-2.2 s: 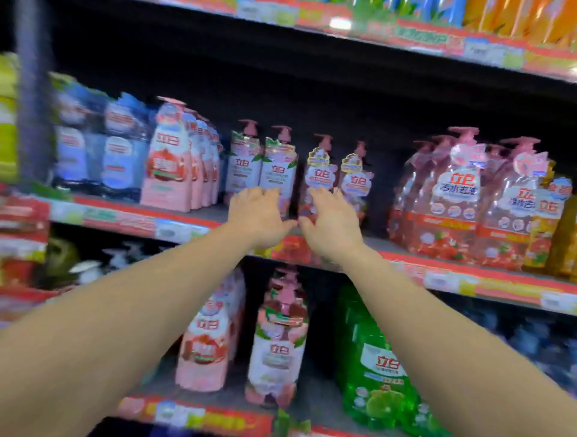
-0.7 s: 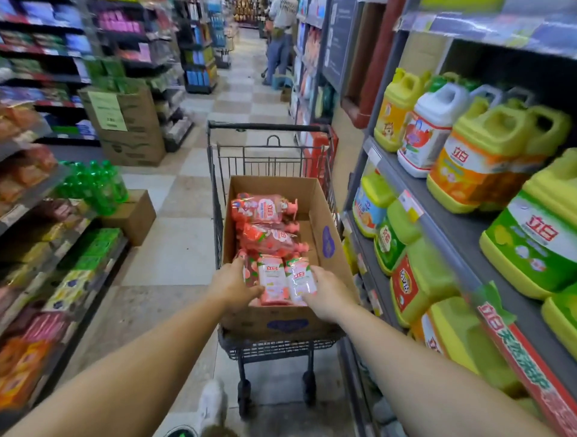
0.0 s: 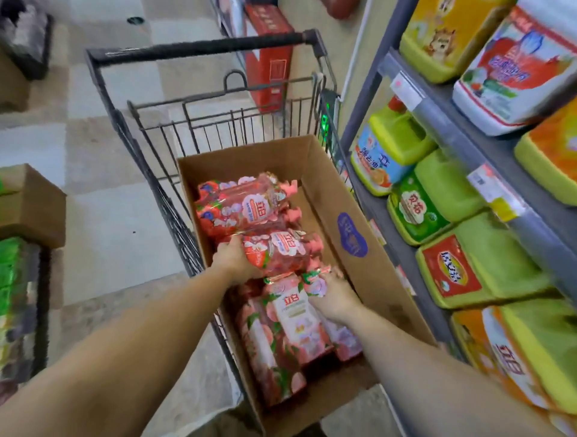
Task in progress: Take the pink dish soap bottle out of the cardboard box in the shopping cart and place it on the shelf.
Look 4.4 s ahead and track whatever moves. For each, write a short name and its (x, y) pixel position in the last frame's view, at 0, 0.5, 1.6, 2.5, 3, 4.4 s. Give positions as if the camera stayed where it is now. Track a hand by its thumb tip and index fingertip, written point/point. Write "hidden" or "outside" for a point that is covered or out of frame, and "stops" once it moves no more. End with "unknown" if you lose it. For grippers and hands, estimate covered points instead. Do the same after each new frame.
pink dish soap pump bottle: (273, 250) (272, 249) (389, 280) hidden hidden hidden
left hand: (268, 274)/(239, 240) (260, 242)/(246, 249) (358, 336)/(359, 309) unknown
right hand: (310, 299)/(317, 275) (287, 243)/(304, 259) (402, 279)/(442, 241) unknown

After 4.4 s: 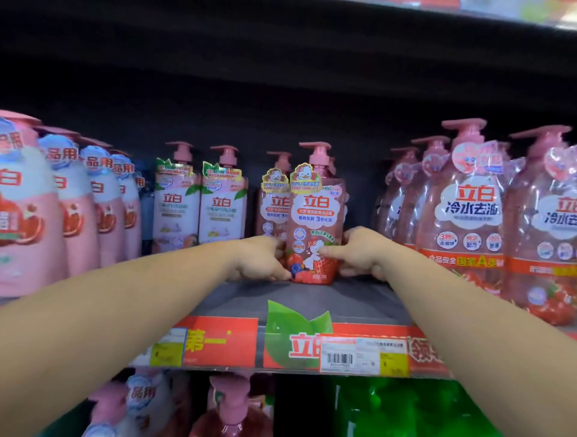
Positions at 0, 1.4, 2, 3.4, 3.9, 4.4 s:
pink dish soap pump bottle: (315, 222) (335, 222) (329, 223) stops
left hand: (290, 283)/(294, 261) (308, 293)/(289, 258) outside unknown
right hand: (318, 250)/(325, 248) (321, 252)/(355, 236) (21, 267)/(73, 217) unknown

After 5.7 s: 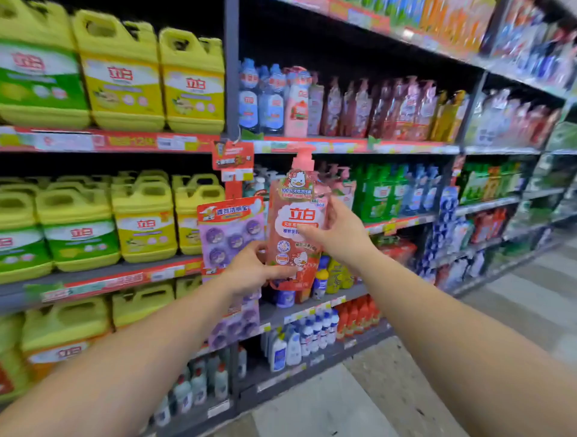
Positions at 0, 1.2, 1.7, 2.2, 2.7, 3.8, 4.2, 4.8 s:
pink dish soap pump bottle: (298, 227) (363, 102) (347, 114) (340, 113) (339, 113) hidden hidden hidden
left hand: (299, 271)/(277, 252) (361, 128)/(354, 120) (350, 131)/(344, 131) (344, 131)/(333, 128) (343, 131)/(329, 131) (202, 250)/(142, 252) outside outside
right hand: (294, 229)/(310, 203) (365, 111)/(372, 97) (360, 115)/(363, 107) (356, 131)/(368, 111) (358, 131)/(368, 112) (194, 227)/(172, 204) (0, 436)/outside outside

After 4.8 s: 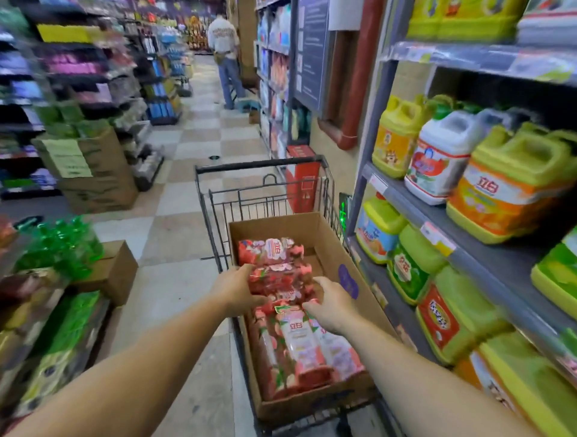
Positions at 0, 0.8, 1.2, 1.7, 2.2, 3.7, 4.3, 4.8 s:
pink dish soap pump bottle: (269, 250) (269, 251) (269, 255) (293, 260) (372, 301) hidden hidden hidden
left hand: (272, 301)/(256, 267) (262, 257)/(251, 242) (260, 260)/(252, 256) (277, 260)/(281, 261) (333, 321)/(351, 300) unknown
right hand: (300, 303)/(312, 278) (275, 269)/(292, 273) (271, 267)/(285, 270) (294, 249)/(307, 258) (361, 287)/(395, 294) unknown

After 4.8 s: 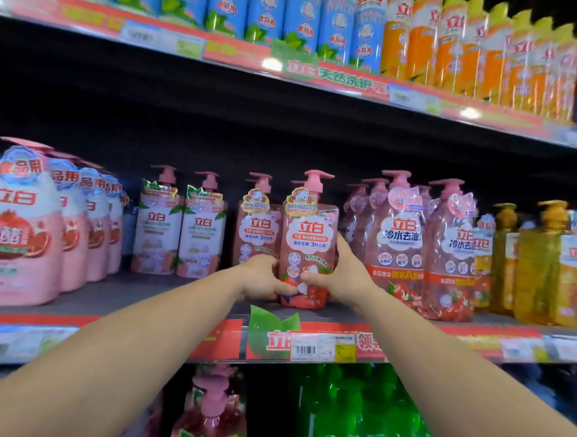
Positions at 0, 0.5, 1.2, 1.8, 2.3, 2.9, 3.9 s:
pink dish soap pump bottle: (308, 249) (310, 246) (312, 246) (316, 246) (295, 237) stops
left hand: (297, 294)/(292, 281) (277, 301)/(260, 293) (278, 303)/(261, 291) (279, 304)/(260, 288) (165, 292)/(156, 263) unknown
right hand: (300, 279)/(320, 236) (302, 279)/(326, 252) (289, 275)/(330, 261) (293, 274)/(333, 261) (210, 246)/(242, 218) unknown

